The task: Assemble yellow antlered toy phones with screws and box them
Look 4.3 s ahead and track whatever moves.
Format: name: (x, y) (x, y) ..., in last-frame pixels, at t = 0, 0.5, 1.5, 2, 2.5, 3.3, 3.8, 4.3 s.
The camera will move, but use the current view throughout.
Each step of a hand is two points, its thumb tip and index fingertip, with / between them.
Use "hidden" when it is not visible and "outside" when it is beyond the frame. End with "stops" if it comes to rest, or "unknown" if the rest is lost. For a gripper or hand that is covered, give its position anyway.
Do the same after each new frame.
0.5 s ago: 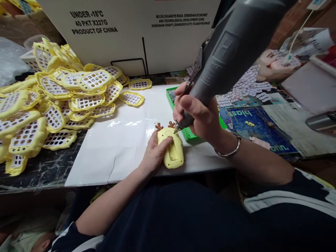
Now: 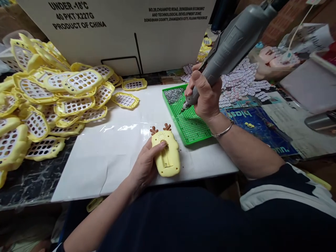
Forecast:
yellow antlered toy phone: (166, 153) (167, 153) (169, 157) (169, 156) (158, 144) (153, 142) stops
gray electric screwdriver: (226, 53) (220, 60) (196, 75) hidden (232, 58) (248, 66) hidden (228, 102)
left hand: (169, 142)/(168, 135) (169, 142)/(168, 135) (171, 146)/(168, 139) (172, 145)/(168, 137) (155, 137)/(160, 127) (147, 135)/(155, 127) (147, 135)/(152, 129) (149, 135)/(155, 131)
right hand: (193, 70)/(193, 72) (192, 73)/(192, 75) (150, 114)/(155, 107) unknown

